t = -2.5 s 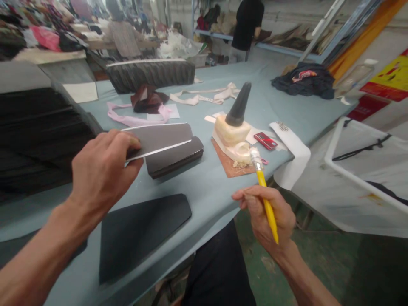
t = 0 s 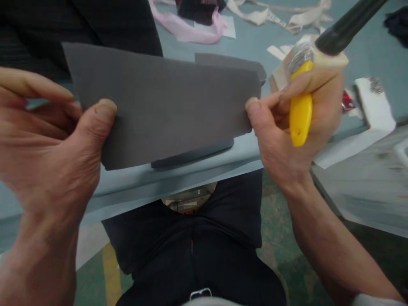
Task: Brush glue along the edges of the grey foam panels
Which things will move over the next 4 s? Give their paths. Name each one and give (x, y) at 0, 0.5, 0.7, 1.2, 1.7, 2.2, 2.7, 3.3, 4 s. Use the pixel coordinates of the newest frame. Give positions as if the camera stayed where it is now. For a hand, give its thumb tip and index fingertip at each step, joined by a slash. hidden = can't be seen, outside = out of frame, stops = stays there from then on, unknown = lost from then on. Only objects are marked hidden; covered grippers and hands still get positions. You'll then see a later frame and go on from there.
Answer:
yellow-handled glue brush: (302, 92) (258, 115) (255, 112) (251, 116) (251, 116) (250, 116) (250, 115) (251, 114) (250, 118)
grey foam panel: (169, 105) (188, 126) (189, 129) (191, 135) (191, 135) (191, 135) (191, 135) stops
right hand: (246, 95)/(279, 103) (231, 121)/(244, 122) (230, 122)/(241, 124) (227, 128)/(239, 128) (229, 129)/(239, 129) (227, 130)/(239, 129) (229, 130)/(241, 131) (228, 131)/(239, 131) (226, 135)/(234, 134)

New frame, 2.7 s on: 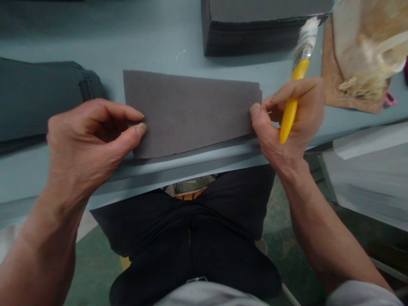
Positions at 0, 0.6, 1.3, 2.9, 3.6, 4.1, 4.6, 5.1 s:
yellow-handled glue brush: (298, 81) (298, 79) (291, 87) (285, 83) (280, 89) (289, 86) (277, 70) (220, 98)
grey foam panel: (191, 112) (189, 112) (184, 101) (201, 97) (220, 78) (188, 98) hidden (181, 99)
left hand: (143, 126)/(140, 117) (146, 129)/(143, 119) (141, 130)/(145, 128) unknown
right hand: (251, 107)/(271, 108) (249, 108)/(266, 109) (244, 113)/(257, 113) (247, 108)/(255, 108) (249, 107)/(251, 109) (249, 108)/(254, 110) (230, 103)/(232, 99) (203, 118)/(195, 116)

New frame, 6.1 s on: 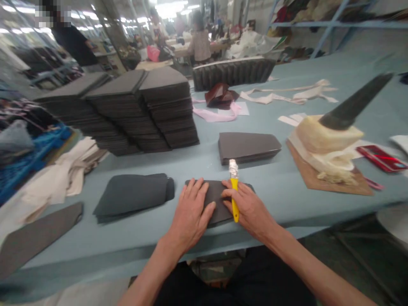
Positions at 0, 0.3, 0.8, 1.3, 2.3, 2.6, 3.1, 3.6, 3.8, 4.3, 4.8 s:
yellow-handled glue brush: (235, 190) (233, 190) (235, 189) (177, 191) (189, 199) (197, 197) (201, 199) (255, 179) (275, 182) (274, 183) (271, 185)
dark fabric panel: (133, 193) (133, 193) (131, 193) (140, 212) (161, 215) (165, 214) (167, 212) (201, 198) (216, 197) stops
left hand: (209, 204)/(207, 186) (160, 201)/(152, 186) (142, 199)/(143, 197) (156, 212)/(157, 206) (142, 215)/(140, 218) (140, 214)/(139, 217) (137, 220)/(136, 222) (160, 205)/(160, 200) (181, 200)/(183, 194) (190, 201)/(193, 197) (190, 200)/(194, 197)
right hand: (225, 199)/(221, 198) (224, 200)/(222, 199) (224, 201)/(224, 199) (157, 208)/(164, 201) (182, 210)/(177, 216) (188, 209)/(185, 214) (192, 211)/(188, 215) (235, 190)/(241, 191) (252, 190)/(260, 192) (254, 192)/(262, 193) (253, 194)/(259, 194)

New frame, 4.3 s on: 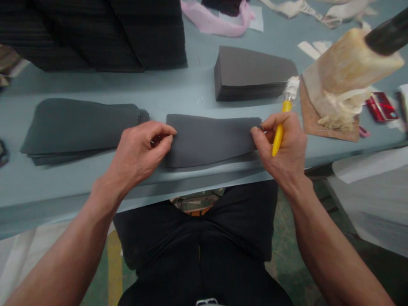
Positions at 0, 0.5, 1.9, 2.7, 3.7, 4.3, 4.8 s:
yellow-handled glue brush: (284, 116) (275, 121) (386, 65) (324, 35) (286, 36) (325, 30) (351, 28)
dark fabric panel: (212, 139) (207, 139) (199, 142) stops
left hand: (170, 139)/(176, 137) (170, 138)/(176, 137) (224, 89)/(224, 85) (237, 50)/(250, 56) (236, 59)/(246, 68) (237, 55)/(241, 66) (243, 54)/(245, 69)
right hand: (253, 130)/(264, 131) (249, 135)/(257, 134) (393, 59)/(348, 60) outside/(296, 48) (267, 20)/(262, 56) (305, 18)/(295, 50) (333, 16)/(324, 44)

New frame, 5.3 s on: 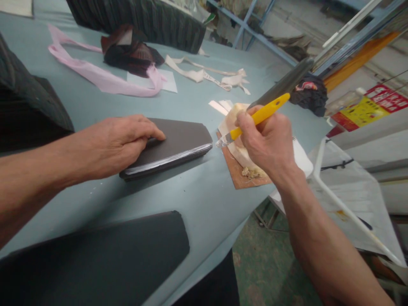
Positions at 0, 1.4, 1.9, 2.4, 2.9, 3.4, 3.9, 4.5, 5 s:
yellow-handled glue brush: (252, 120) (139, 168) (197, 162) (208, 93) (137, 79) (134, 83) (147, 84) (171, 84) (197, 91)
left hand: (146, 139)/(162, 143) (144, 143)/(165, 148) (143, 141)/(166, 146) (165, 157)/(166, 161) (168, 155)/(165, 162) (168, 156)/(165, 158) (169, 156)/(164, 159) (168, 155)/(165, 164) (168, 152)/(167, 155)
right hand: (239, 112)/(240, 131) (100, 144)/(129, 173) (180, 136)/(185, 160) (194, 54)/(199, 102) (101, 41)/(131, 90) (100, 54)/(127, 93) (125, 68)/(138, 97) (147, 65)/(168, 100) (182, 81)/(195, 107)

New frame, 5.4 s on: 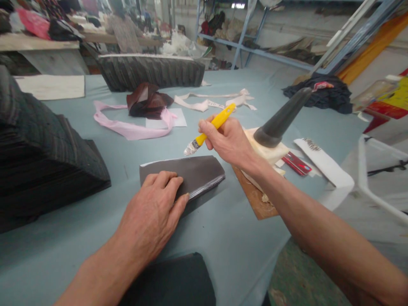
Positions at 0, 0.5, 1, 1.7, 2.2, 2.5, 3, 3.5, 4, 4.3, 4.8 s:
yellow-handled glue brush: (210, 129) (166, 135) (172, 138) (200, 135) (217, 134) (225, 133) (233, 131) (247, 127) (332, 180) (401, 227) outside
left hand: (185, 193)/(185, 185) (185, 195)/(185, 189) (186, 196)/(185, 191) (186, 197)/(184, 185) (187, 197)/(184, 183) (188, 197)/(183, 183) (190, 197)/(183, 182) (192, 201)/(183, 183) (188, 202)/(180, 181) (189, 200)/(182, 182) (191, 196)/(179, 179)
right hand: (195, 118)/(205, 140) (138, 122)/(163, 146) (149, 132)/(171, 151) (180, 131)/(200, 149) (202, 131)/(215, 147) (213, 130)/(223, 145) (222, 130)/(235, 144) (231, 123)/(240, 140) (306, 164)/(296, 182) (380, 207)/(342, 218) outside/(362, 242)

